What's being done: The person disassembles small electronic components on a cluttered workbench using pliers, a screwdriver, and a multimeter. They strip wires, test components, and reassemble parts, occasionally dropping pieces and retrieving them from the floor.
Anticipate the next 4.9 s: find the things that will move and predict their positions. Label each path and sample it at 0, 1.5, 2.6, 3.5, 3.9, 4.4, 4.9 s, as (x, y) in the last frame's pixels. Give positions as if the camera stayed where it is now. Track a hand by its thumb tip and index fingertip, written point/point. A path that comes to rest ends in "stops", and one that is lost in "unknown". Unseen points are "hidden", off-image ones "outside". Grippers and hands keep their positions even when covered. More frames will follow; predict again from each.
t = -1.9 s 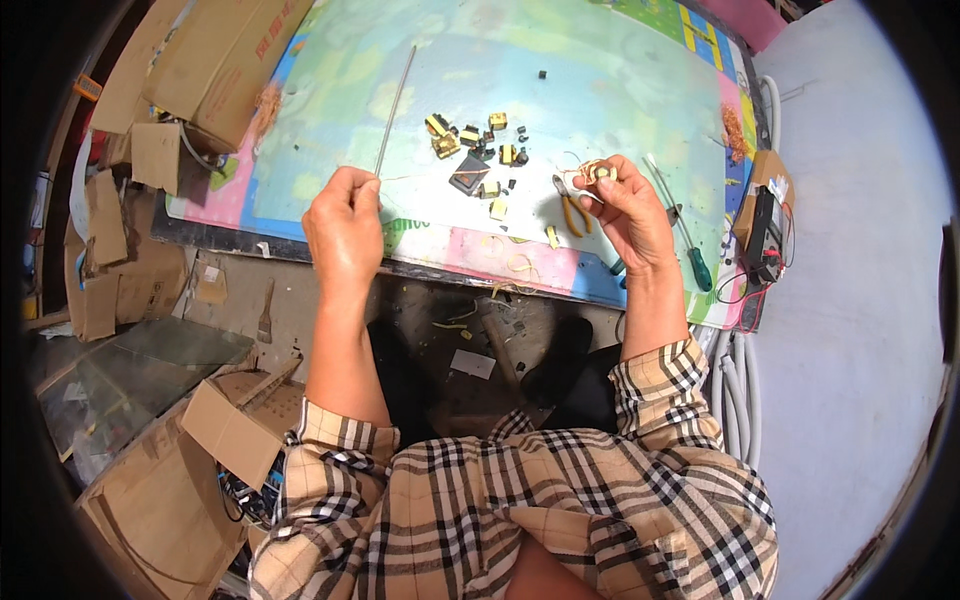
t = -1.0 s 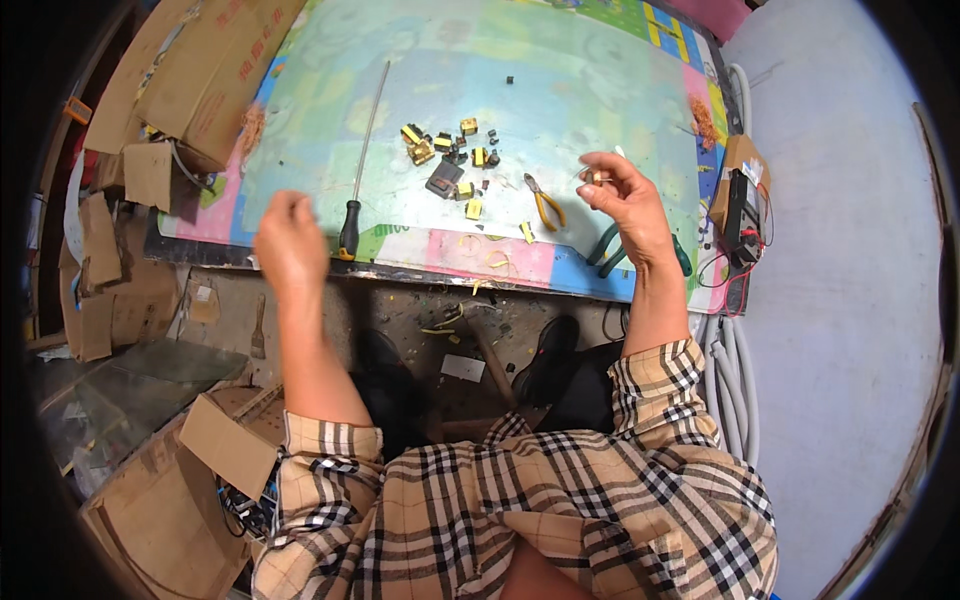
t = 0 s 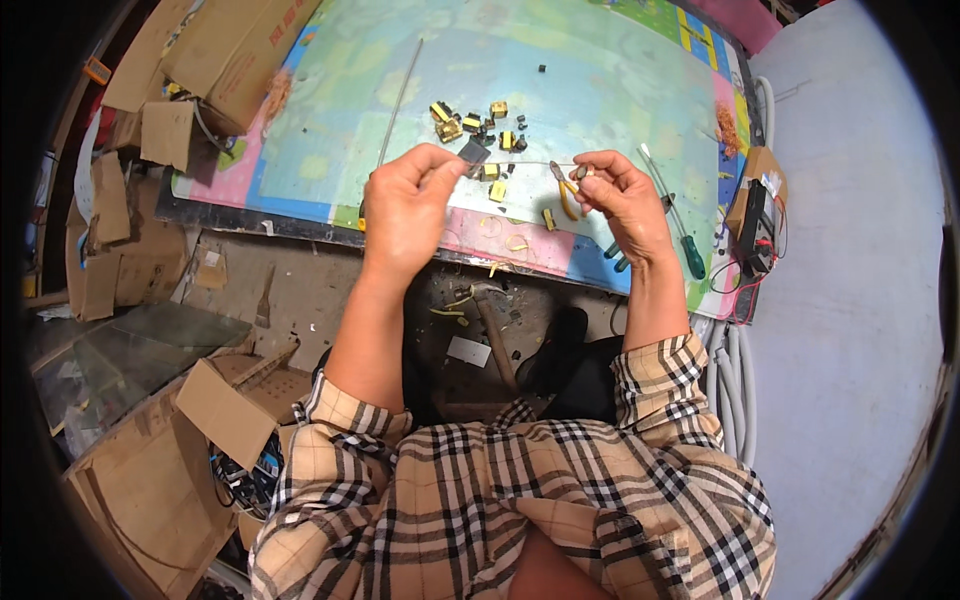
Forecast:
small copper-wound transformer bobbin: (582, 174) (601, 179) (583, 189) (504, 231) (517, 218) (564, 198) (517, 227)
long thin copper wire: (518, 163) (363, 173) (346, 192) (477, 217) (410, 202) (251, 217) (473, 235)
left hand: (454, 164)/(458, 172) (314, 166)/(318, 161) (283, 155)/(295, 159) (495, 205)/(496, 209) (370, 164)/(377, 175) (201, 225)/(206, 228) (453, 194)/(458, 208)
right hand: (578, 181)/(572, 164) (612, 180)/(592, 171) (589, 195)/(585, 179) (503, 245)/(507, 215) (515, 238)/(519, 211) (562, 212)/(564, 189) (518, 248)/(519, 216)

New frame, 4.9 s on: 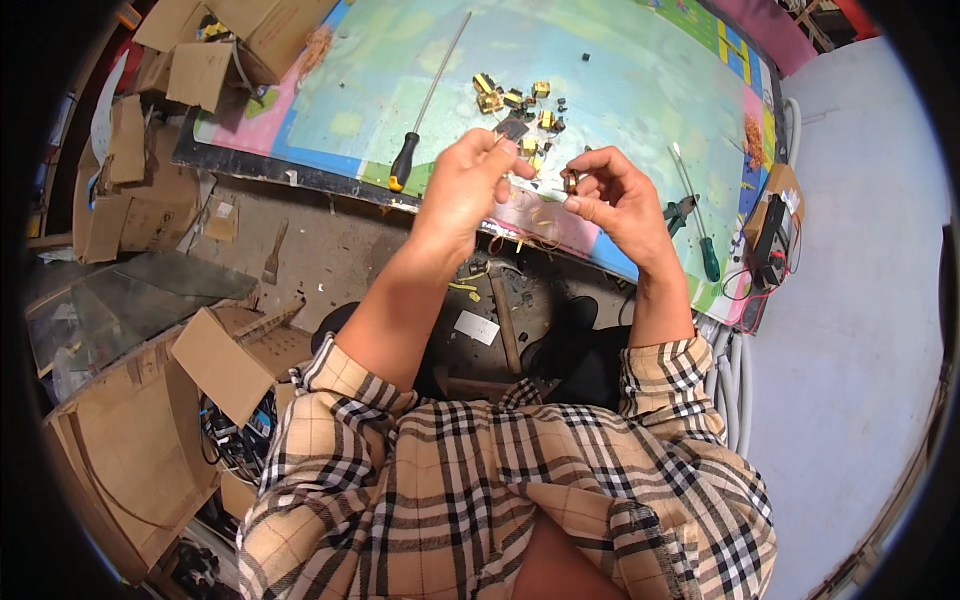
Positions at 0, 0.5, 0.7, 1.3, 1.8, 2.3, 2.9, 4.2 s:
small copper-wound transformer bobbin: (570, 181) (559, 182) (578, 173) (621, 160) (562, 184) (570, 181) (611, 172) hidden
long thin copper wire: (525, 183) (525, 187) (461, 148) (324, 133) (527, 163) (544, 183) (391, 120) (498, 140)
left hand: (513, 136)/(514, 153) (499, 126)/(506, 161) (415, 89)/(423, 128) (270, 112)/(276, 136) (552, 165)/(551, 172) (540, 166)/(528, 191) (354, 83)/(347, 118) (478, 59)/(504, 88)
right hand: (569, 203)/(573, 172) (556, 202)/(563, 171) (576, 193)/(581, 165) (617, 178)/(622, 155) (559, 203)/(562, 171) (568, 200)/(573, 170) (613, 184)/(609, 160) (590, 180)/(591, 179)

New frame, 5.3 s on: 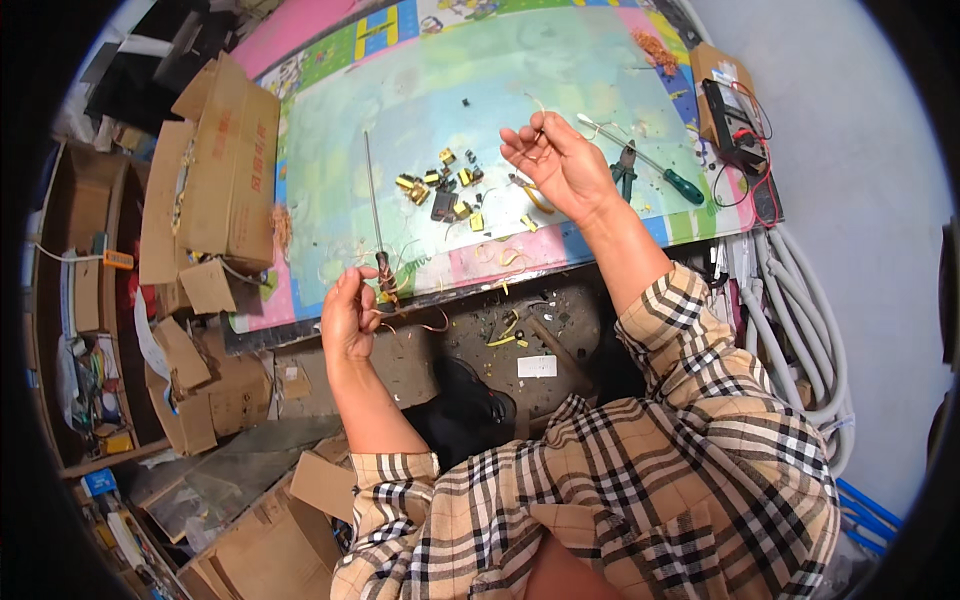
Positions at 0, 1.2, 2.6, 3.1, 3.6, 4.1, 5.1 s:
long thin copper wire: (427, 277) (442, 361) (332, 341) (297, 403) (289, 476) (323, 542) (270, 492)
left hand: (350, 267)/(371, 274) (356, 276)/(392, 278) (185, 381)/(208, 376) (150, 482)/(165, 469) (151, 537)/(157, 525) (143, 562)/(146, 544) (174, 458)/(207, 465)
right hand: (545, 118)/(536, 125) (419, 348)/(430, 367) (493, 267)/(490, 279) (538, 233)/(540, 242) (607, 217)/(608, 217) (709, 219)/(712, 217) (295, 487)/(310, 487)

